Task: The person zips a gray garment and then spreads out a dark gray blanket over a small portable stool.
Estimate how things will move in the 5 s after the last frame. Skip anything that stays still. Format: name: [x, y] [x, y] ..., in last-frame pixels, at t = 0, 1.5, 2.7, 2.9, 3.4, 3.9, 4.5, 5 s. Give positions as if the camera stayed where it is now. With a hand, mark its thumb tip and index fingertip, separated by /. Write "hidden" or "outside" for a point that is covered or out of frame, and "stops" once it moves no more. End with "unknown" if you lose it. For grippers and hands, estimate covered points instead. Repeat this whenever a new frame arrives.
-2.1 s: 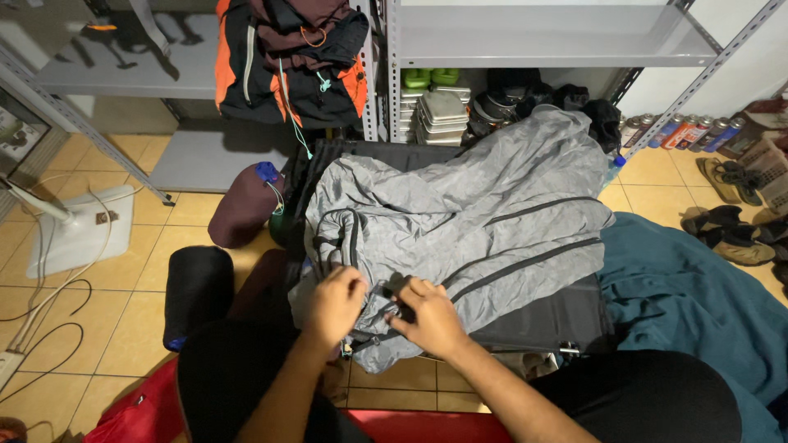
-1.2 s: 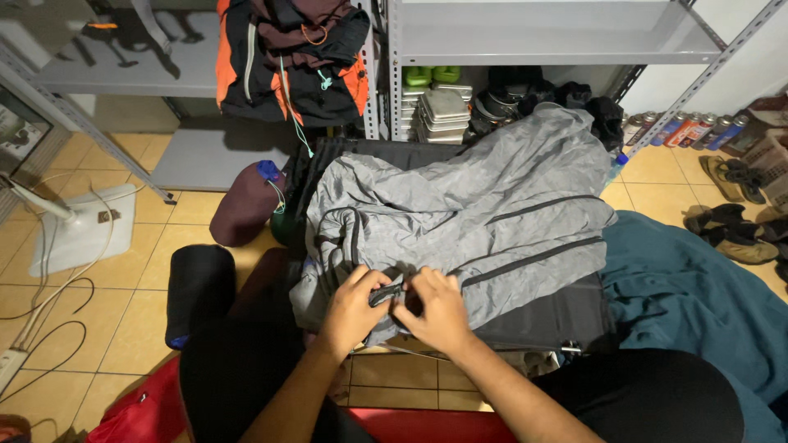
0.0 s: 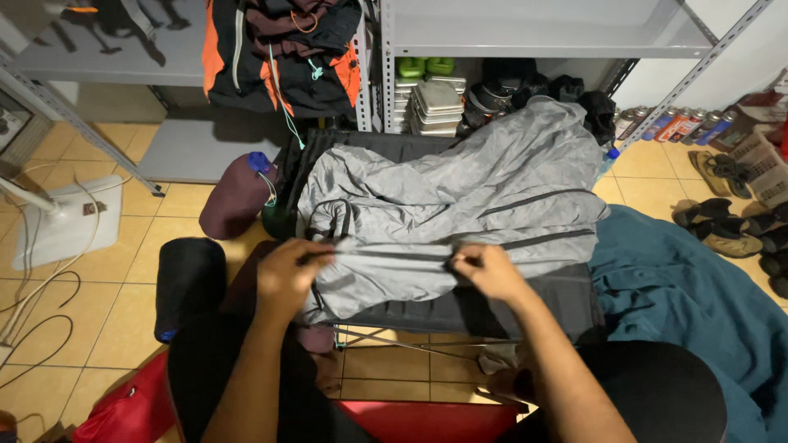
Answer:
gray zippered garment: [443, 215] [428, 215] [429, 220] [431, 220] [428, 220] [427, 214] [418, 223] [408, 222]
left hand: [335, 263]/[333, 259] [351, 257]/[352, 256] [402, 296]/[399, 274] [401, 286]/[401, 277] [358, 262]/[358, 258] [350, 268]/[354, 242] [397, 281]/[403, 273] [351, 250]/[352, 249]
right hand: [455, 273]/[455, 273] [454, 267]/[459, 261] [412, 282]/[419, 289] [416, 283]/[427, 293] [455, 268]/[452, 271] [449, 263]/[445, 269] [413, 286]/[412, 288] [435, 273]/[436, 273]

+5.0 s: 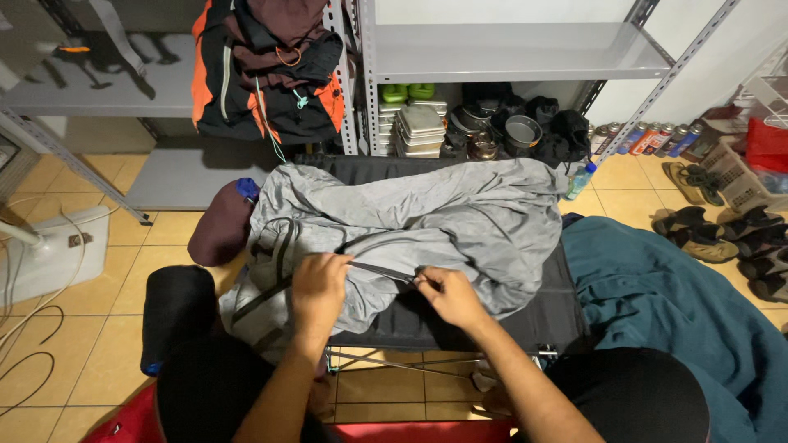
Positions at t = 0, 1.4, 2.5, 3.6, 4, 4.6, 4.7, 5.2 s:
left hand: [339, 269]/[341, 269] [390, 313]/[391, 296] [420, 321]/[416, 313] [423, 326]/[419, 323] [424, 335]/[422, 327] [409, 309]/[405, 309] [386, 296]/[383, 297] [364, 295]/[378, 283]
right hand: [423, 289]/[424, 289] [508, 280]/[515, 264] [438, 320]/[444, 312] [432, 324]/[443, 328] [434, 328]/[439, 338] [448, 314]/[447, 329] [462, 308]/[461, 320] [441, 345]/[445, 314]

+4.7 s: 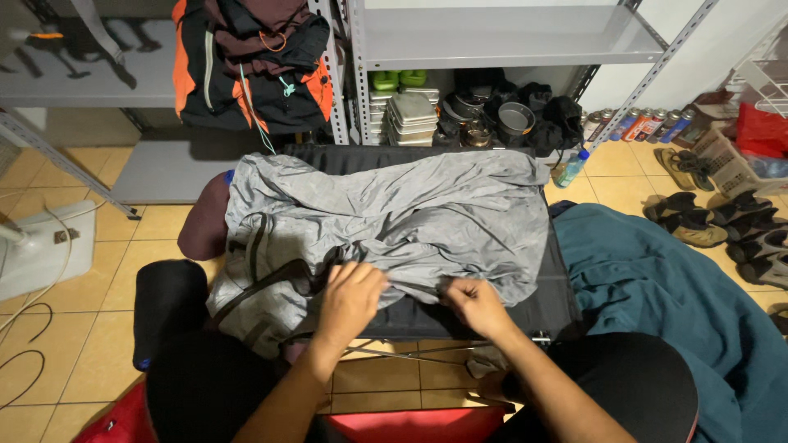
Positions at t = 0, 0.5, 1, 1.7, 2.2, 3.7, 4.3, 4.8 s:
left hand: [378, 285]/[375, 286] [355, 285]/[369, 272] [401, 313]/[406, 304] [402, 310]/[403, 301] [418, 316]/[419, 312] [460, 302]/[463, 286] [476, 288]/[476, 282] [497, 266]/[495, 263]
right hand: [454, 296]/[454, 308] [434, 333]/[438, 302] [492, 282]/[494, 271] [430, 321]/[437, 313] [430, 318]/[430, 323] [465, 297]/[470, 295] [470, 300]/[482, 296] [489, 299]/[500, 298]

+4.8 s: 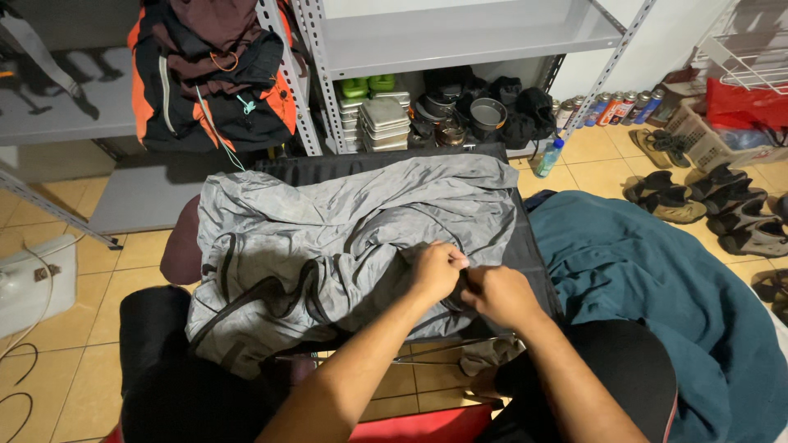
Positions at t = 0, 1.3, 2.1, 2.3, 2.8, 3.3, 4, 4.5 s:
left hand: [472, 266]/[470, 263] [453, 256]/[448, 254] [451, 258]/[443, 265] [425, 241]/[419, 247] [423, 270]/[417, 256] [428, 319]/[430, 316] [443, 287]/[440, 287] [415, 278]/[414, 277]
right hand: [466, 300]/[477, 298] [462, 281]/[466, 278] [465, 284]/[472, 284] [477, 285]/[487, 290] [508, 274]/[511, 273] [461, 314]/[455, 290] [456, 296]/[460, 295] [475, 284]/[486, 289]

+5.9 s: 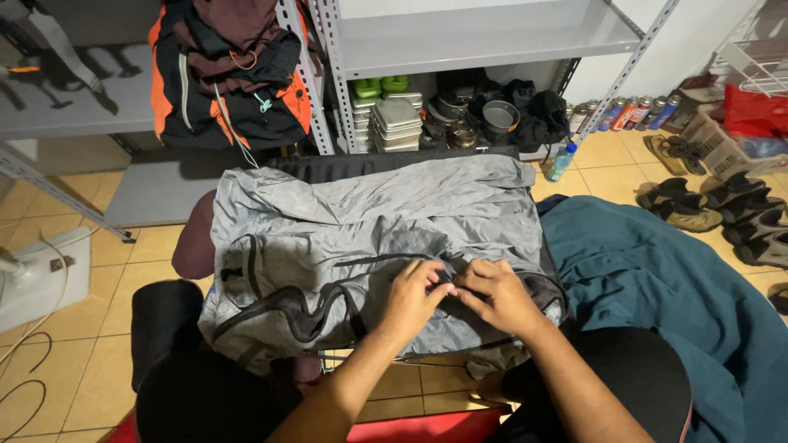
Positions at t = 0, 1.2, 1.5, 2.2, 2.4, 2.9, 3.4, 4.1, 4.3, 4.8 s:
left hand: [452, 294]/[447, 280] [445, 291]/[440, 292] [406, 264]/[403, 266] [453, 300]/[447, 284] [457, 296]/[448, 288] [454, 291]/[446, 296] [450, 288]/[444, 299] [365, 280]/[366, 291] [384, 294]/[380, 300] [393, 298]/[385, 305]
right hand: [456, 301]/[457, 296] [467, 319]/[471, 319] [480, 319]/[482, 314] [468, 297]/[473, 293] [468, 301]/[475, 298] [471, 300]/[478, 295] [474, 308]/[482, 302] [526, 267]/[532, 259] [468, 287]/[476, 273] [415, 305]/[422, 304]

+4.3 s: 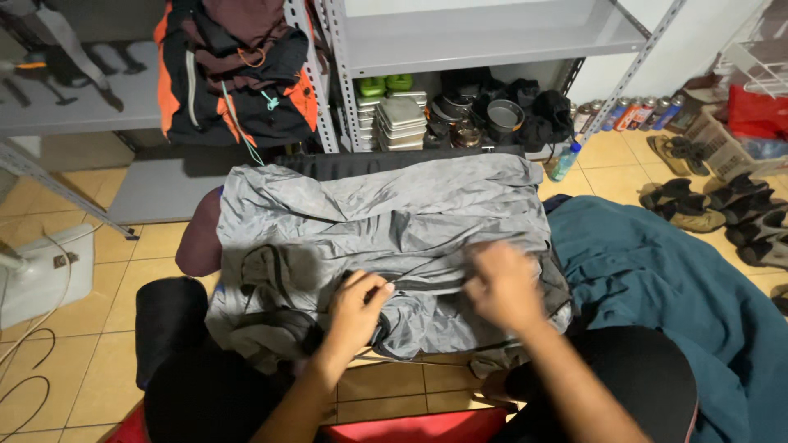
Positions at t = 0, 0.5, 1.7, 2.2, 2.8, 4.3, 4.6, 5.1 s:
left hand: [392, 294]/[389, 299] [401, 297]/[394, 305] [286, 266]/[288, 259] [417, 308]/[416, 285] [420, 305]/[416, 302] [396, 288]/[398, 289] [410, 298]/[405, 304] [383, 286]/[385, 293]
right hand: [475, 287]/[483, 273] [423, 305]/[430, 304] [482, 297]/[483, 280] [434, 309]/[430, 303] [431, 314]/[435, 306] [464, 301]/[473, 296] [419, 324]/[422, 312] [438, 305]/[455, 318]

